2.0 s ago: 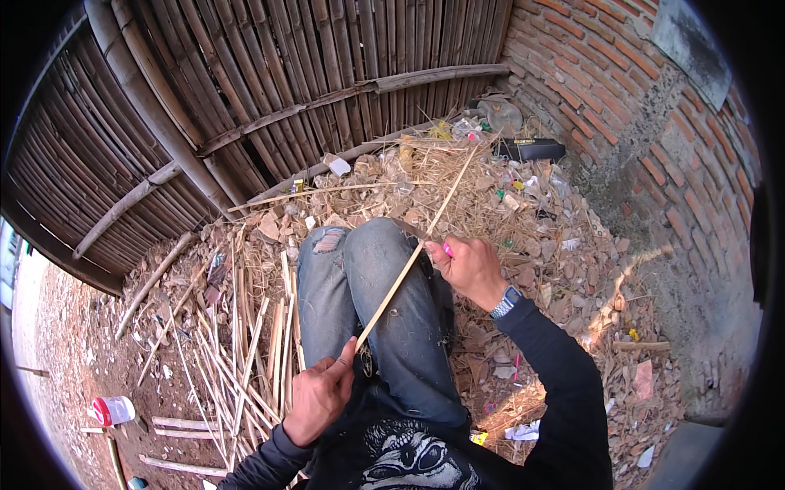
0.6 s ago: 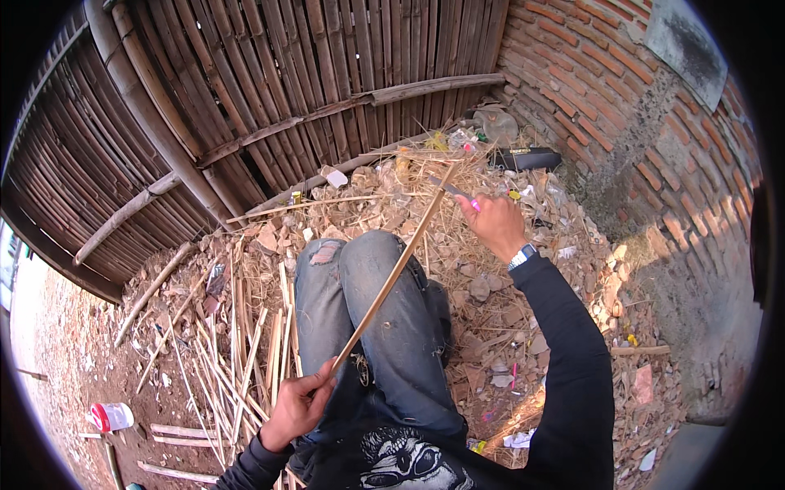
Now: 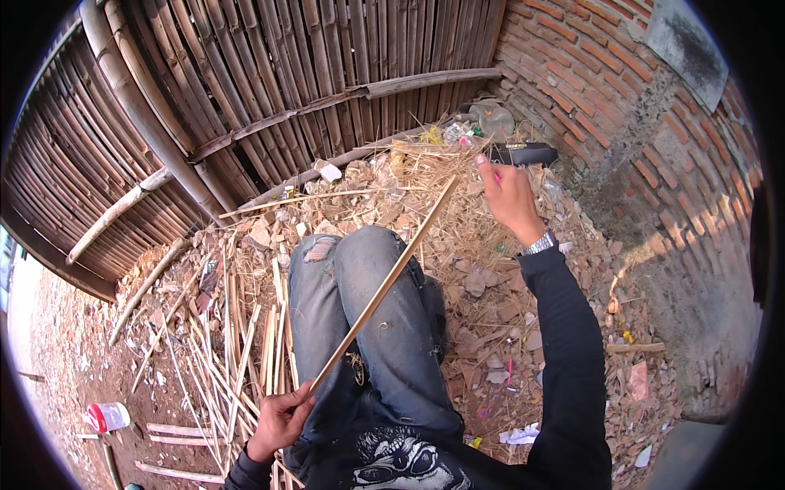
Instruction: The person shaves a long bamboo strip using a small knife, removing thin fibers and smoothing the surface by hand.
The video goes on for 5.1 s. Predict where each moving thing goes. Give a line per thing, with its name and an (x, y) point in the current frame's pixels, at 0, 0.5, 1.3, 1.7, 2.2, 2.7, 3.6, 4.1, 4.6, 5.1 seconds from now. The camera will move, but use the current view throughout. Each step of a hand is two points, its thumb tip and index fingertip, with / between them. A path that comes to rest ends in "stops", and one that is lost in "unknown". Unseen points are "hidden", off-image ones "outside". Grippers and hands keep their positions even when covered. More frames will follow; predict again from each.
long bamboo strip: (369, 309) (372, 309) (370, 325) (369, 325) (361, 323) (374, 315) (387, 305) (399, 281) (406, 274) (412, 263)
small knife with pink handle: (489, 164) (458, 215) (465, 221) (431, 275) (425, 262) (457, 199) (447, 251) (402, 301) (437, 288) (394, 371)
left hand: (310, 402)/(309, 387) (314, 402)/(311, 385) (314, 409)/(321, 401) (314, 408)/(322, 399) (312, 408)/(320, 396) (312, 408)/(313, 387) (320, 396)/(327, 370) (342, 371)/(346, 344) (360, 358)/(356, 335) (371, 342)/(365, 322)
right hand: (481, 161)/(494, 192) (446, 226)/(467, 237) (449, 237)/(469, 250) (436, 264)/(460, 270) (442, 233)/(463, 240) (463, 200)/(469, 217) (455, 244)/(456, 254) (411, 300)/(421, 314) (416, 297)/(433, 300) (382, 384)/(389, 381)

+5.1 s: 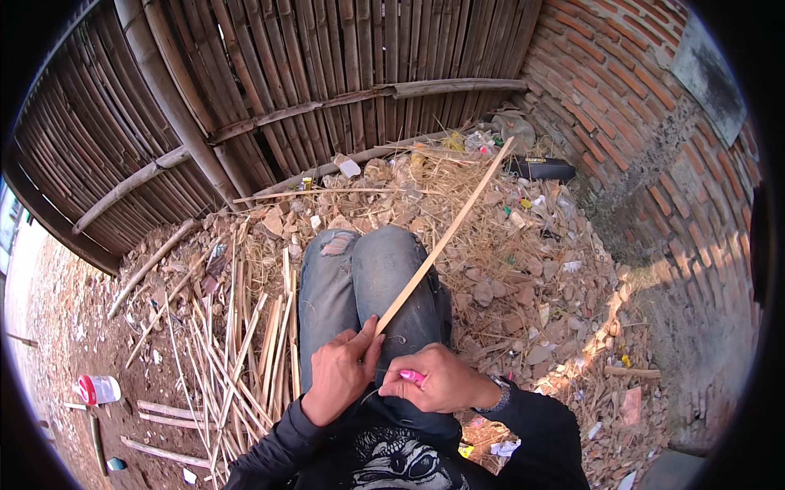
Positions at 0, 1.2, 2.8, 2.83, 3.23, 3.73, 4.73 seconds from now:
long bamboo strip: (424, 267) (393, 291) (380, 312) (380, 311) (382, 308) (377, 317) (369, 320)
small knife with pink handle: (400, 372) (404, 311) (440, 265) (438, 266) (414, 290) (451, 230) (420, 277)
left hand: (377, 342)/(373, 322) (314, 377)/(317, 358) (356, 332)/(386, 342) (357, 331)/(387, 342) (359, 340)/(379, 344) (351, 345)/(374, 350) (326, 384)/(332, 374)
right hand: (388, 385)/(394, 382) (414, 294)/(436, 294) (431, 273)/(451, 277) (430, 275)/(450, 279) (412, 293)/(435, 292) (437, 246)/(454, 247) (418, 279)/(437, 280)

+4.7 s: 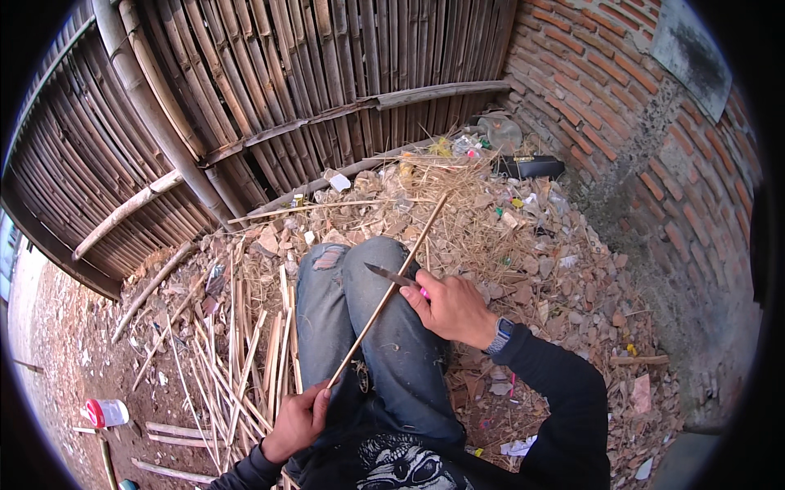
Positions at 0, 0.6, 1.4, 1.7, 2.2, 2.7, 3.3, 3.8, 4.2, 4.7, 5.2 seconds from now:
small knife with pink handle: (412, 284) (434, 232) (462, 216) (417, 247) (412, 247) (422, 243) (481, 192) (414, 260) (471, 198) (422, 246) (421, 251)
left hand: (327, 394)/(333, 384) (325, 398)/(328, 386) (320, 399)/(338, 398) (322, 394)/(332, 389) (320, 390)/(329, 388) (312, 393)/(312, 386) stops
right hand: (410, 286)/(429, 286) (441, 239)/(457, 245) (452, 220)/(465, 224) (410, 256)/(432, 247) (403, 257)/(428, 243) (407, 254)/(437, 253) (462, 192)/(468, 207) (422, 259)/(442, 267) (460, 209)/(478, 223) (417, 247)/(447, 257) (421, 241)/(445, 253)

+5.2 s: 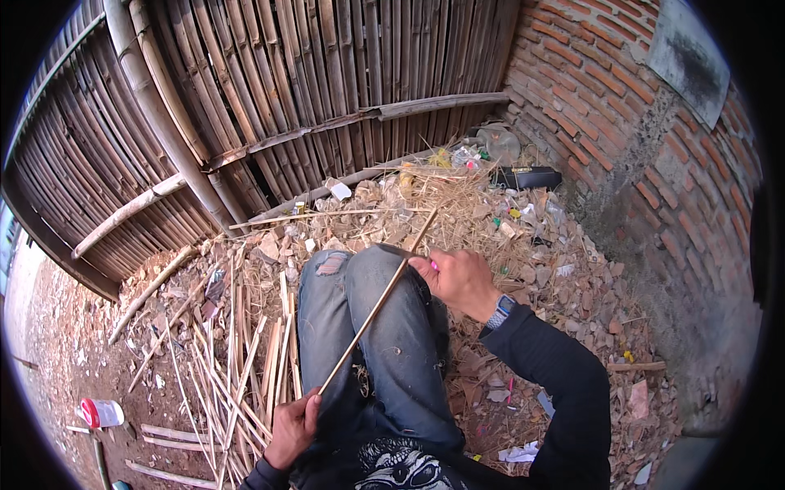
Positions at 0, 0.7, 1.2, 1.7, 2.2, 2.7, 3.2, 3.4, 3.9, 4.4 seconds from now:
long bamboo strip: (358, 336) (357, 343) (352, 328) (356, 339) (347, 351) (348, 351) (354, 340) (356, 336) (369, 314) (369, 322)
small knife with pink handle: (422, 258) (414, 277) (426, 219) (450, 195) (469, 197) (432, 225) (406, 277) (441, 218) (417, 266) (411, 285)
left hand: (316, 398)/(317, 392) (317, 389)/(341, 408) (313, 381)/(339, 401) (316, 393)/(338, 417) (306, 406)/(327, 422) (312, 403)/(329, 426) (316, 397)/(326, 420) (317, 394)/(325, 417) (329, 367)/(331, 398) (326, 397)/(320, 394)
right hand: (422, 248)/(445, 261) (413, 269)/(436, 274) (416, 232)/(442, 240) (443, 198)/(465, 214) (463, 199)/(484, 218) (436, 221)/(444, 241) (413, 267)/(426, 283) (443, 216)/(451, 239) (423, 264)/(430, 280) (415, 285)/(427, 302)

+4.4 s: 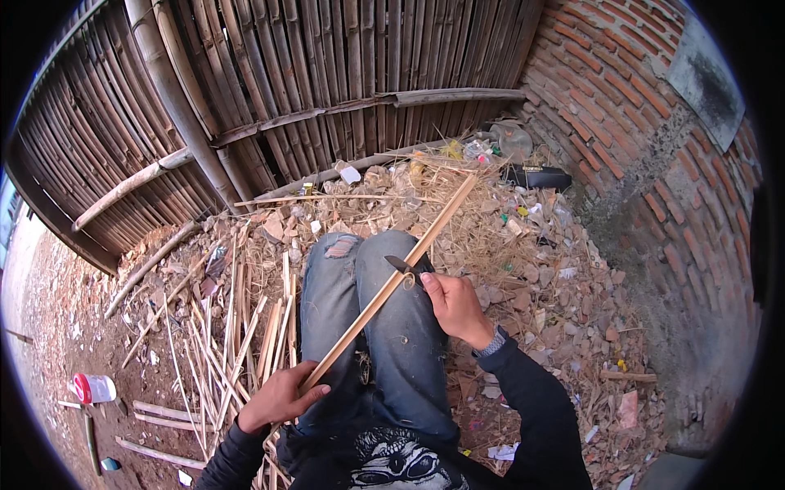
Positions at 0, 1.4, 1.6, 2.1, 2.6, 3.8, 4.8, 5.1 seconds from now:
long bamboo strip: (372, 309) (401, 270) (395, 273) (411, 245) (427, 231) (427, 240) (418, 251) (432, 230)
small knife with pink handle: (417, 274) (474, 208) (473, 195) (414, 262) (437, 262) (476, 237) (435, 237) (407, 284)
left hand: (324, 384)/(317, 381) (314, 375)/(317, 370) (302, 381)/(304, 381) (340, 349)/(349, 352) (360, 339)/(370, 343) (352, 351)/(367, 366) (339, 358)/(356, 369) (360, 337)/(377, 349)
right hand: (422, 275)/(432, 292) (478, 207)/(476, 230) (473, 196)/(472, 218) (424, 262)/(429, 283) (431, 269)/(431, 288) (484, 234)/(479, 254) (447, 234)/(449, 261) (417, 280)/(427, 302)

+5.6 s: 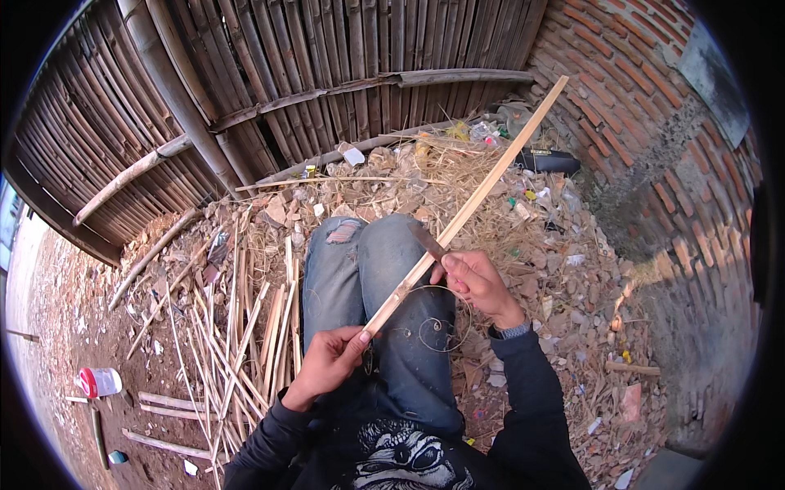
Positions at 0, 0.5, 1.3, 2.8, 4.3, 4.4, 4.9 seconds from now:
long bamboo strip: (454, 227) (437, 210) (396, 266) (459, 220) (472, 222) (464, 243) (449, 244)
small knife with pink handle: (442, 255) (401, 300) (512, 176) (434, 262) (545, 278) (476, 258) (465, 260)
left hand: (367, 337)/(379, 341) (369, 325)/(383, 334) (271, 377)/(268, 397) (372, 320)/(370, 322) (354, 343)/(354, 349) (351, 350)/(345, 351) outside
right hand: (438, 265)/(436, 291) (397, 308)/(397, 301) (515, 172)/(512, 202) (420, 270)/(427, 277) (521, 273)/(518, 266) (445, 262)/(449, 263) (429, 260)/(438, 277)

